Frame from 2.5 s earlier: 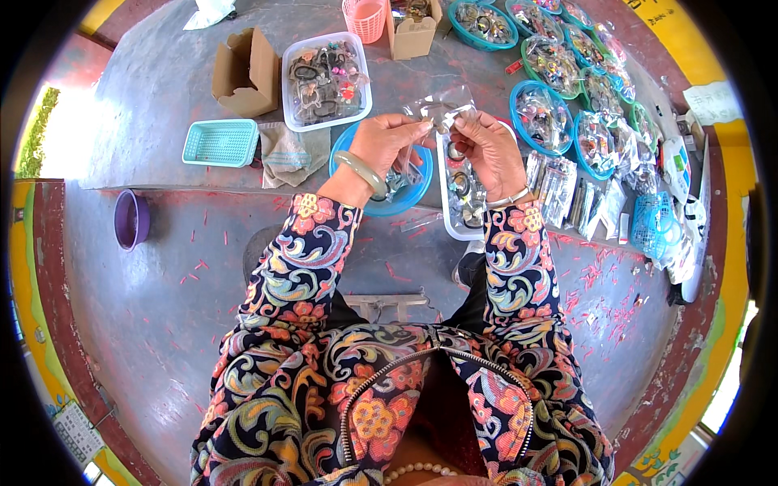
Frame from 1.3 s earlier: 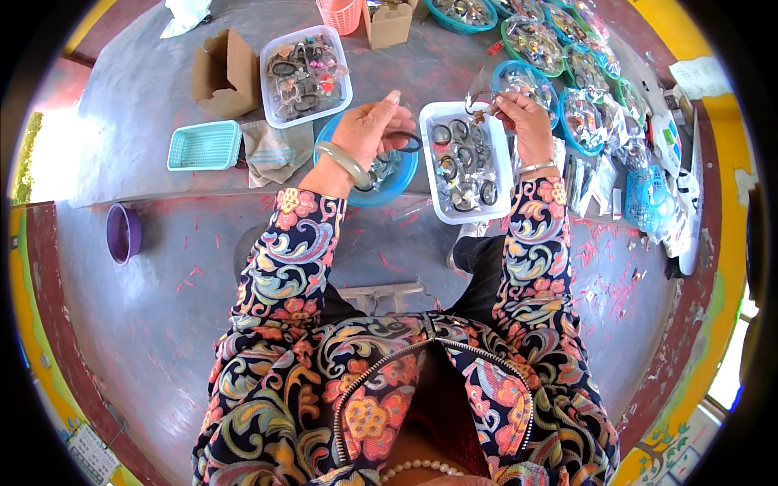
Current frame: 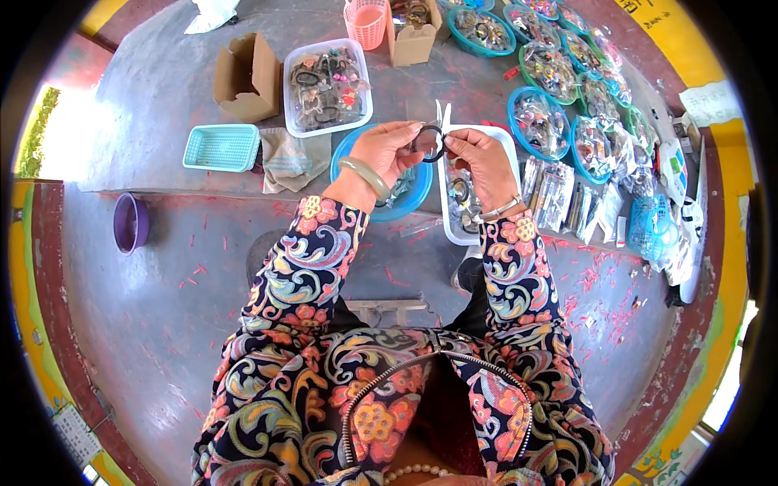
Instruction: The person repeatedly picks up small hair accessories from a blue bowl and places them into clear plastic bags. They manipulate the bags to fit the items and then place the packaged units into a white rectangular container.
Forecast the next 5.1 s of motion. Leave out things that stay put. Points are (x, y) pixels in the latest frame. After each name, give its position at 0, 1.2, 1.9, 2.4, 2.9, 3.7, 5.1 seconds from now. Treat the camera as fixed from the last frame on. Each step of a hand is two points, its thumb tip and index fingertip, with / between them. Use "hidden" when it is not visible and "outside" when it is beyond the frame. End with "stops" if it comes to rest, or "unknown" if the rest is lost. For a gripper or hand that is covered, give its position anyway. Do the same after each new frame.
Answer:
bagged black hair tie: (429, 142) (429, 130) (424, 116) (422, 117) (422, 117) (417, 114) (421, 123)
left hand: (415, 127)/(421, 126) (429, 146)/(435, 139) (425, 138)/(429, 131) (428, 144)/(431, 138) (430, 146)/(432, 144) (418, 125)/(421, 128) (417, 129)/(422, 132)

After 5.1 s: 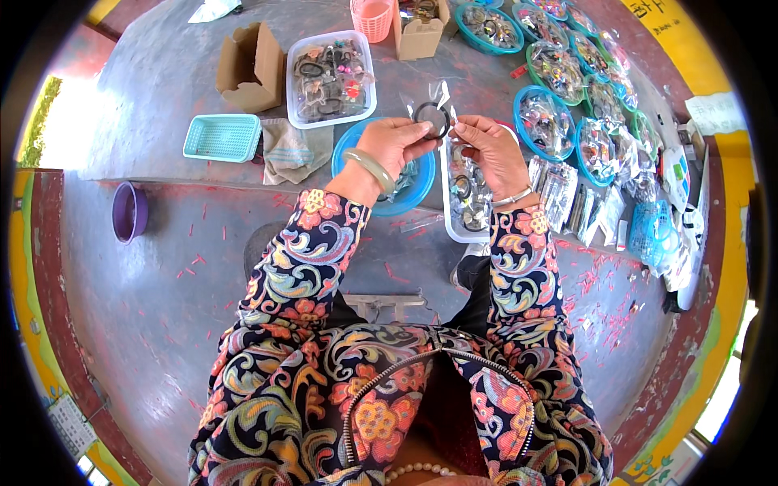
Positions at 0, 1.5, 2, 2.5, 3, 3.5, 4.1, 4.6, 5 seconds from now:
bagged black hair tie: (432, 119) (438, 113) (514, 120) (489, 147) (477, 149) (477, 149) (477, 149) hidden hidden
bagged black hair tie: hidden hidden hidden hidden (408, 164) (397, 161) (393, 165) (412, 118) (440, 112)
left hand: (424, 124)/(428, 127) (422, 125)/(427, 121) (424, 125)/(430, 122) (422, 126)/(431, 127) (365, 78)/(383, 76) (333, 75)/(349, 71) (350, 79)/(365, 79) (411, 110)/(414, 117) (414, 117)/(419, 119)
right hand: (461, 125)/(457, 124) (453, 126)/(450, 129) (520, 125)/(516, 127) (499, 154)/(496, 159) (486, 141)/(483, 145) (404, 168)/(418, 155) (420, 162)/(420, 165) (452, 127)/(442, 127) (448, 126)/(438, 130)

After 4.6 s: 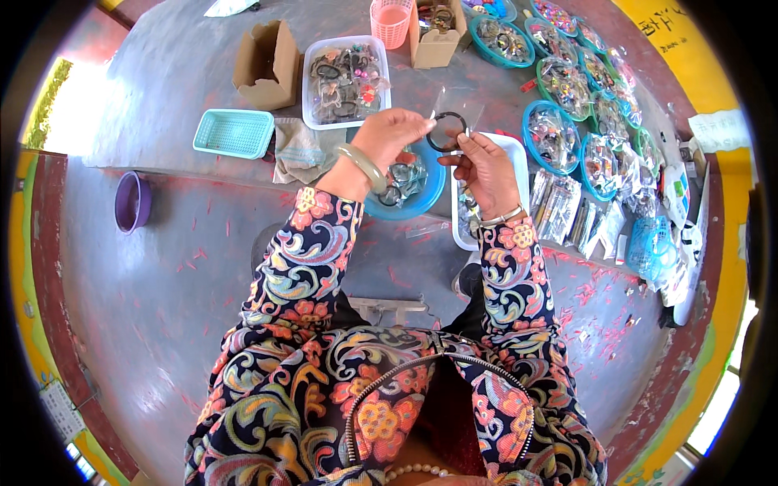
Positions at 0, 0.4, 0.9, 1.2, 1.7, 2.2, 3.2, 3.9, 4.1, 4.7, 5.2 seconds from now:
bagged black hair tie: (447, 130) (455, 129) (445, 122) (456, 115) (456, 118) (453, 118) (441, 118) (466, 128) (452, 136) (450, 143) (451, 128)
left hand: (424, 118)/(426, 126) (426, 125)/(430, 128) (418, 116)/(427, 122) (430, 128)/(436, 129) (435, 141)/(438, 134) (434, 139)/(439, 134) (432, 131)/(436, 135) (427, 108)/(427, 121) (436, 128)/(437, 132) (436, 133)/(439, 138) (436, 123)/(443, 125)
right hand: (463, 137)/(452, 137) (459, 136)/(449, 140) (452, 146)/(446, 152) (460, 139)/(454, 147) (460, 137)/(454, 140) (459, 139)/(454, 145) (466, 138)/(464, 135) (474, 136)/(469, 136) (462, 142)/(457, 143) (472, 131)/(466, 132) (474, 137)/(470, 137)

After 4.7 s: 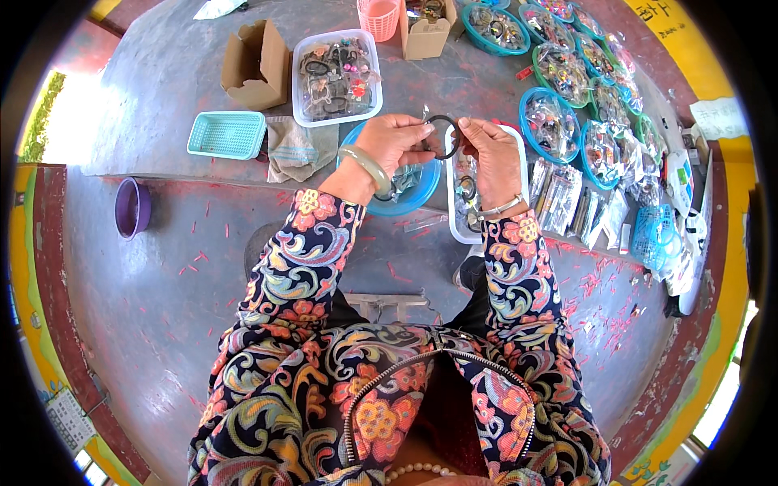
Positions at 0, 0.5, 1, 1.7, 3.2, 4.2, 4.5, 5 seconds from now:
bagged black hair tie: (441, 136) (441, 121) (526, 134) (505, 153) hidden hidden hidden hidden
bagged black hair tie with star charms: hidden hidden hidden hidden (385, 148) (436, 161) stops
left hand: (427, 126)/(431, 131) (426, 116)/(434, 118) (428, 115)/(436, 117) (419, 109)/(430, 114) (350, 81)/(367, 86) (443, 154)/(444, 150) (446, 151)/(442, 150) (449, 156)/(448, 156)
right hand: (464, 123)/(458, 123) (467, 129)/(463, 129) (536, 140)/(535, 140) (519, 156)/(523, 157) (386, 151)/(392, 139) (460, 149)/(454, 121) (458, 137)/(452, 133) (463, 135)/(456, 133)

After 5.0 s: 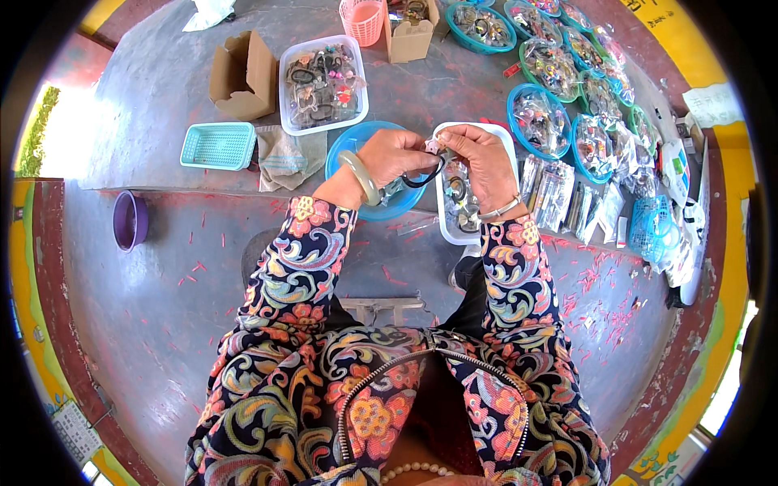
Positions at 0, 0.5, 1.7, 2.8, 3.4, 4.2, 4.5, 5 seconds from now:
bagged black hair tie with star charms: (423, 165) (420, 156) (426, 137) (424, 146) (426, 122) (438, 129) (439, 131) (471, 132)
left hand: (434, 158)/(434, 158) (425, 143)/(425, 144) (418, 134)/(420, 132) (414, 121)/(419, 129) (413, 122)/(417, 130) (421, 133)/(428, 136) (423, 136)/(430, 138) (424, 131)/(431, 128)
right hand: (447, 136)/(441, 135) (450, 128)/(444, 131) (455, 127)/(454, 126) (445, 136)/(442, 135) (444, 145)/(443, 141) (442, 139)/(440, 134) (446, 139)/(441, 135) (491, 137)/(485, 135)

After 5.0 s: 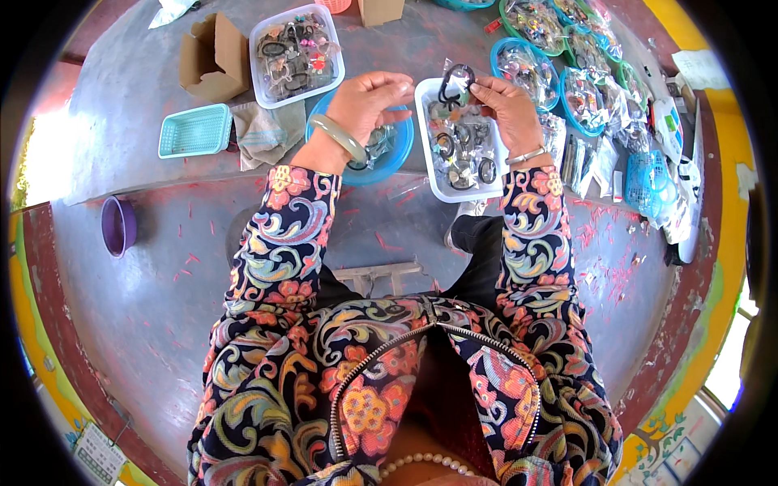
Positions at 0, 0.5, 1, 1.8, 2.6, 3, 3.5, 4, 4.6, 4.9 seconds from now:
bagged black hair tie with star charms: (456, 85) (493, 129) (478, 129) hidden hidden hidden hidden hidden hidden hidden
bagged olive hair tie with green charm: hidden hidden hidden (356, 116) (366, 105) (424, 103) (434, 122) (431, 130) stops
left hand: (405, 85)/(412, 82) (400, 81)/(407, 83) (402, 81)/(408, 84) (349, 109)/(341, 110) (360, 110)/(355, 105) (408, 107)/(417, 98) (429, 112)/(433, 116) (427, 116)/(430, 125) (419, 105)/(424, 120) (413, 101)/(423, 114)
right hand: (478, 89)/(470, 87) (500, 130)/(501, 132) (497, 122)/(499, 123) (459, 113)/(447, 109) (468, 112)/(453, 112) (460, 104)/(448, 104) (452, 113)/(445, 112) (453, 107)/(443, 112) stops

